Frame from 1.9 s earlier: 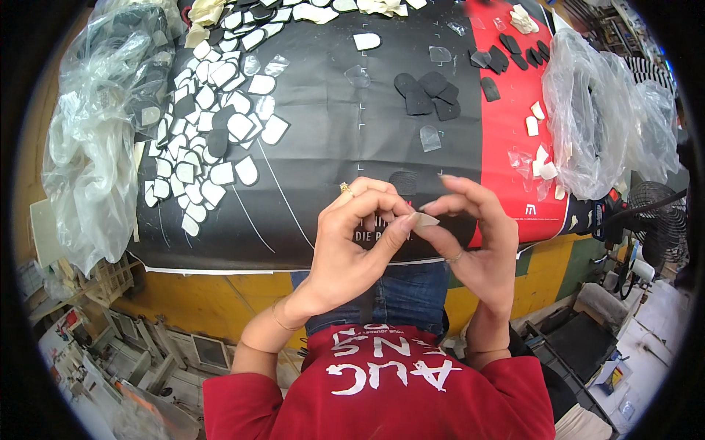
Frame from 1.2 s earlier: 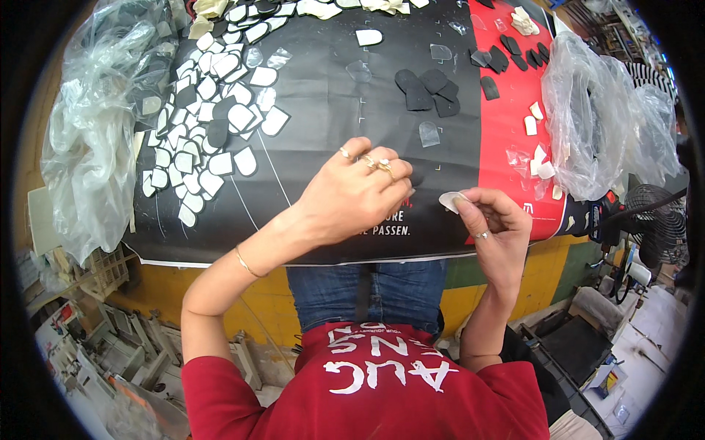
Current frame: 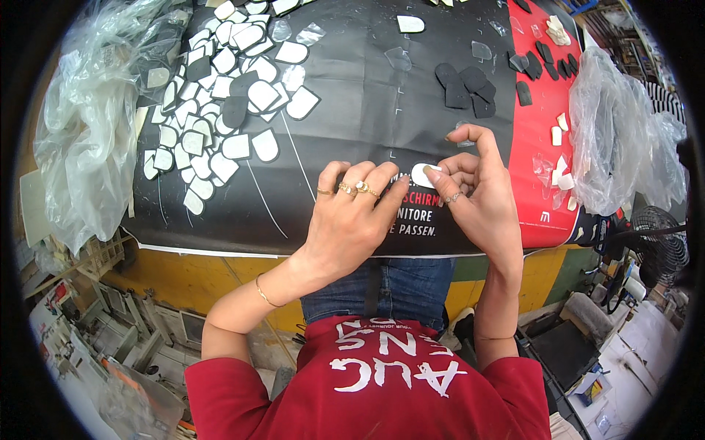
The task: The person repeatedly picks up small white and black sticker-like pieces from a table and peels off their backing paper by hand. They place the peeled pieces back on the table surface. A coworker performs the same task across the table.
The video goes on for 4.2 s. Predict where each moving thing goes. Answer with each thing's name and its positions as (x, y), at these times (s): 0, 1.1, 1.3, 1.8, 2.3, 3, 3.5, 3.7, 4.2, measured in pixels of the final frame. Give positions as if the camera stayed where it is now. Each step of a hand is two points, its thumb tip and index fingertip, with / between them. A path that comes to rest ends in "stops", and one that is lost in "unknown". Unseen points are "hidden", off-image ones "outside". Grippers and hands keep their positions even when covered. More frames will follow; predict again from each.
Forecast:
white sticker piece: (425, 175) (425, 174) (423, 174) (414, 171) (203, 184) hidden hidden hidden hidden
white sticker piece: (556, 136) (556, 136) (556, 136) (556, 136) (556, 136) (516, 175) (498, 192) stops
left hand: (388, 206)/(399, 180) (390, 206)/(404, 170) (386, 205)/(406, 174) (374, 198)/(396, 169) (279, 170)/(256, 142) (498, 210)/(509, 189) (479, 204)/(485, 192) (479, 205)/(484, 189) (486, 207)/(493, 191)
right hand: (430, 170)/(450, 138) (432, 172)/(460, 139) (433, 170)/(457, 146) (433, 164)/(459, 146) (542, 167)/(546, 166) (525, 190)/(557, 161) (494, 208)/(536, 168) (497, 209)/(523, 176) (499, 211)/(500, 204)

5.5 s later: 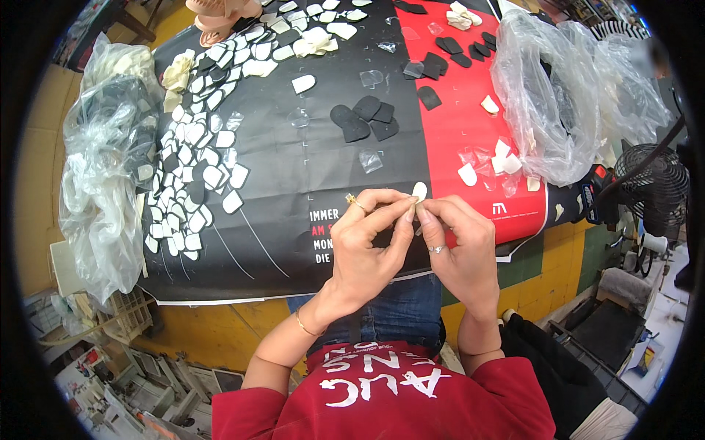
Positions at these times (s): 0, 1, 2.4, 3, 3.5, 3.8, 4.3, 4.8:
white sticker piece: (420, 191) (413, 191) (408, 186) (324, 138) stops
white sticker piece: (467, 174) (467, 174) (467, 174) (467, 174) (462, 183) (434, 193) (433, 189) (441, 192)
left hand: (408, 212)/(411, 196) (406, 212)/(409, 194) (398, 205)/(401, 192) (359, 181)/(356, 172) (427, 218)/(429, 205) (432, 217)/(431, 204) (416, 207)/(417, 196) (422, 212)/(424, 199)
right hand: (421, 213)/(422, 203) (419, 211)/(419, 203) (412, 208)/(414, 199) (462, 182)/(478, 168) (473, 189)/(468, 187) (449, 208)/(439, 190) (439, 214)/(441, 205) (435, 213)/(438, 204)

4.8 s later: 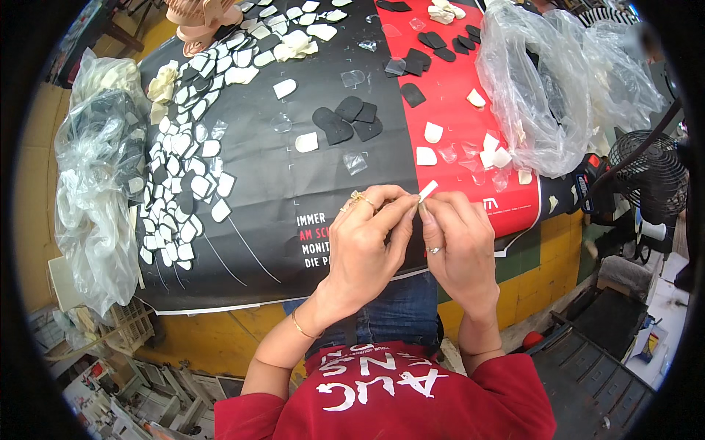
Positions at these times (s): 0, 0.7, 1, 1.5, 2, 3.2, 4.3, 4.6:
white sticker piece: (427, 190) (424, 199) (422, 198) (425, 200) (423, 200) (419, 204) stops
left hand: (410, 212)/(411, 198) (404, 214)/(407, 204) (401, 213)/(405, 202) (402, 222)/(411, 209) (407, 219)/(409, 207) (405, 225)/(407, 216) stops
right hand: (423, 212)/(426, 203) (424, 216)/(424, 212) (422, 213)/(422, 209) (422, 221)/(424, 215) (421, 216)/(425, 214) (416, 220)/(426, 219) (417, 226)/(425, 223) (418, 229)/(421, 221)

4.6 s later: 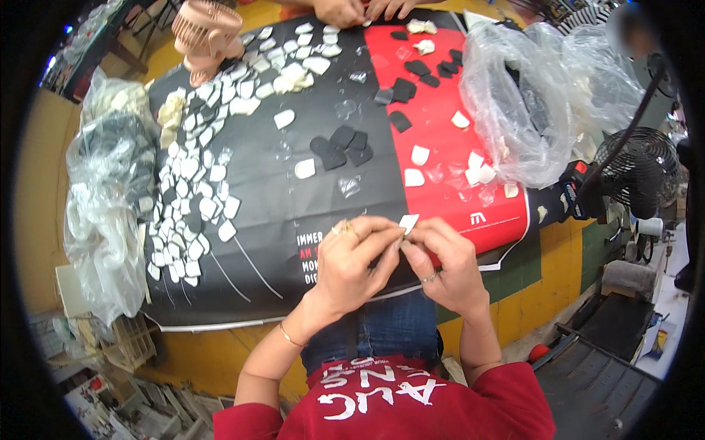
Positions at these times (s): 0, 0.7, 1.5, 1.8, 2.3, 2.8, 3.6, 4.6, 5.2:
white sticker piece: (409, 223) (464, 189) stops
white sticker piece: (460, 120) (463, 122) (387, 212) (358, 218) (354, 217) (329, 211) (347, 195) (362, 206) (358, 207)
white sticker piece: hidden hidden hidden hidden hidden (369, 203) (384, 187) stops
left hand: (394, 241)/(396, 231) (456, 129)/(451, 123) (371, 220)/(374, 207) (355, 226)/(359, 213) (358, 226)/(360, 213) (330, 214)/(334, 205) (351, 208)/(348, 195) (350, 213)/(351, 201) (360, 219)/(362, 203)
right hand: (408, 244)/(411, 237) (478, 198)/(484, 199) (383, 230)/(384, 220) (367, 235)/(368, 227) (367, 233)/(366, 226) (382, 219)/(384, 214) (379, 195)/(394, 199) (381, 215)/(384, 211) (369, 226)/(370, 216)

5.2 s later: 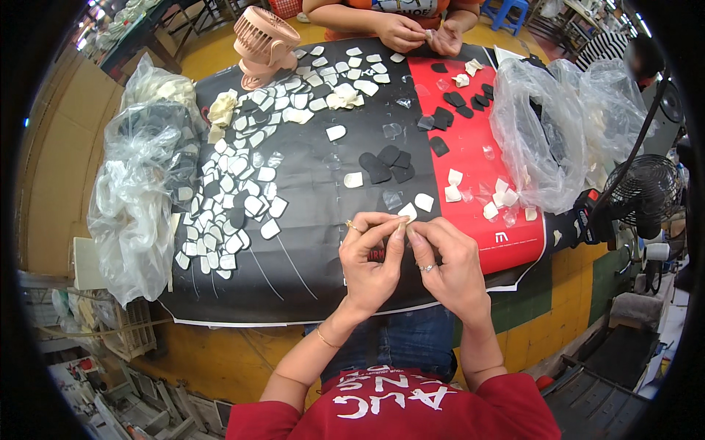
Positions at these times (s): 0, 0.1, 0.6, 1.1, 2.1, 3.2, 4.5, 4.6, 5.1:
white sticker piece: (408, 213) (409, 214) (408, 216) (413, 215) (412, 213) (380, 207) (438, 268) (447, 273) (451, 255)
white sticker piece: hidden hidden (400, 215) (365, 190) stops
white backing paper piece: hidden hidden hidden hidden hidden (453, 194) (474, 171) stops
left hand: (402, 228)/(405, 214) (404, 230)/(408, 216) (391, 222)/(394, 214) (409, 236)/(410, 218) (408, 232)/(410, 219) (372, 218)/(373, 213) (428, 273)/(434, 262) (436, 275)/(445, 263) (382, 165)/(377, 146)
right hand: (411, 234)/(412, 226) (413, 234)/(414, 226) (418, 230)/(419, 226) (426, 232)/(427, 227) (420, 235)/(422, 223) (450, 212)/(460, 207) (447, 259)/(421, 264) (457, 263)/(427, 261) (451, 244)/(447, 239)

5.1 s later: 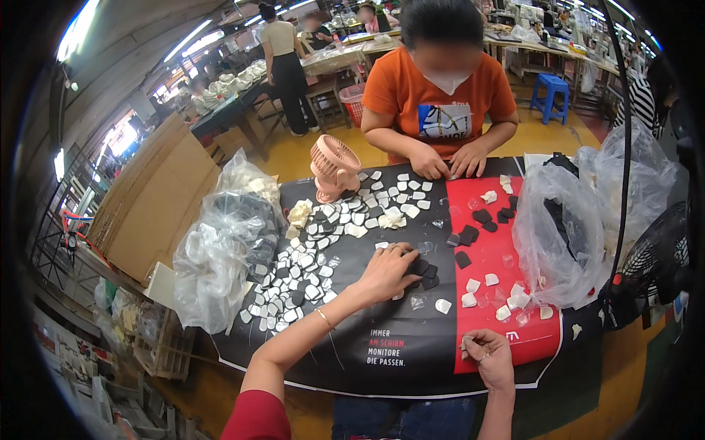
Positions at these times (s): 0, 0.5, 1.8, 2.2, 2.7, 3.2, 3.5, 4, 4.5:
white sticker piece: (465, 350) (469, 343) (439, 340) (412, 336) stops
black rounded piece: (416, 267) (416, 264) (405, 331) stops
left hand: (418, 274)/(415, 259) (422, 264)/(412, 255) (403, 340)/(399, 328) (398, 349)/(395, 336) (400, 355)/(401, 341) unknown
right hand: (466, 340)/(463, 336) (473, 337)/(471, 333) (441, 340)/(443, 332) (415, 334)/(417, 330) (413, 332)/(416, 327) (413, 332)/(415, 328) (412, 333)/(415, 329) (413, 333)/(416, 329) (413, 333)/(414, 320)

